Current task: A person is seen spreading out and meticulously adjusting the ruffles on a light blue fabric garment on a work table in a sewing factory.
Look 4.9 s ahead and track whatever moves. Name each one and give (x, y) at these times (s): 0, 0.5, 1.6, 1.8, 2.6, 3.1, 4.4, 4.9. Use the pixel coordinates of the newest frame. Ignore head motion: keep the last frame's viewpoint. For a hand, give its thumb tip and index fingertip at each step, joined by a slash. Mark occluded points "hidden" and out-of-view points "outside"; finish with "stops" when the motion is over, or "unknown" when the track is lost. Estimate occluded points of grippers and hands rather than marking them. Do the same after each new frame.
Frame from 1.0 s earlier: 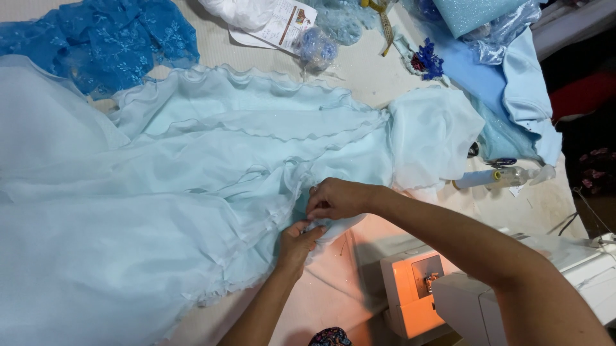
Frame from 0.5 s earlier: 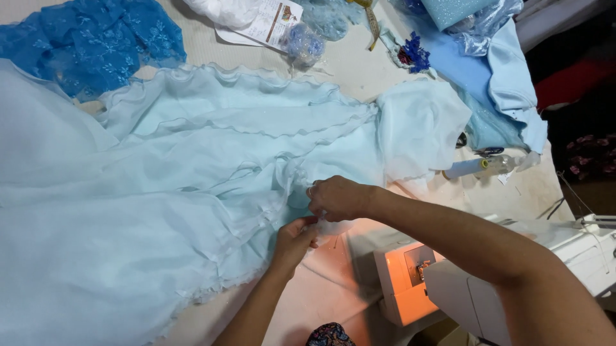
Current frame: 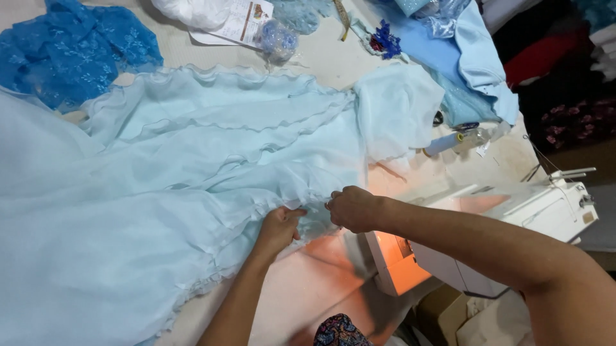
left hand: (295, 219)/(299, 213) (309, 259)/(313, 243) (316, 233)/(313, 245) (316, 229)/(318, 229) (311, 224)/(314, 219) (310, 227)/(309, 219) (316, 230)/(314, 223) (315, 232)/(313, 225)
right hand: (350, 221)/(346, 221) (356, 273)/(346, 271) (344, 270)/(343, 266) (342, 253)/(338, 248) (315, 246)/(311, 244) (317, 247)/(314, 245) (323, 244)/(323, 236) (321, 244)/(321, 243)

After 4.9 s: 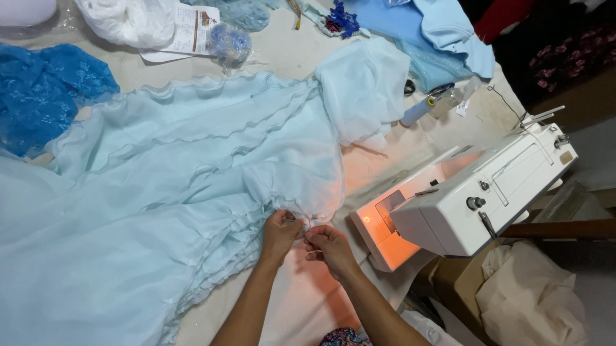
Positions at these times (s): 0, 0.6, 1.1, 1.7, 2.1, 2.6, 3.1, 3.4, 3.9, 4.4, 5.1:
light blue ruffled garment: (164, 186) (164, 187) (163, 188) (164, 193) (163, 191) (174, 194) (179, 202) (181, 200) (173, 204) (170, 213) (163, 208)
left hand: (302, 226)/(299, 219) (303, 225)/(297, 221) (305, 227)/(299, 229) (310, 230)/(306, 237) (255, 293)/(246, 266) (169, 334)/(163, 327) (121, 324)/(122, 310) (158, 331)/(159, 328) (130, 310)/(137, 275) outside outside/(120, 336)
right hand: (308, 236)/(308, 235) (307, 234)/(308, 233) (300, 233)/(311, 236) (310, 234)/(320, 238) (301, 235)/(318, 214) (334, 219)/(339, 196) (322, 222)/(323, 209) (324, 225)/(321, 193) (330, 205)/(316, 182) (217, 322)/(206, 279) (322, 211)/(317, 213)

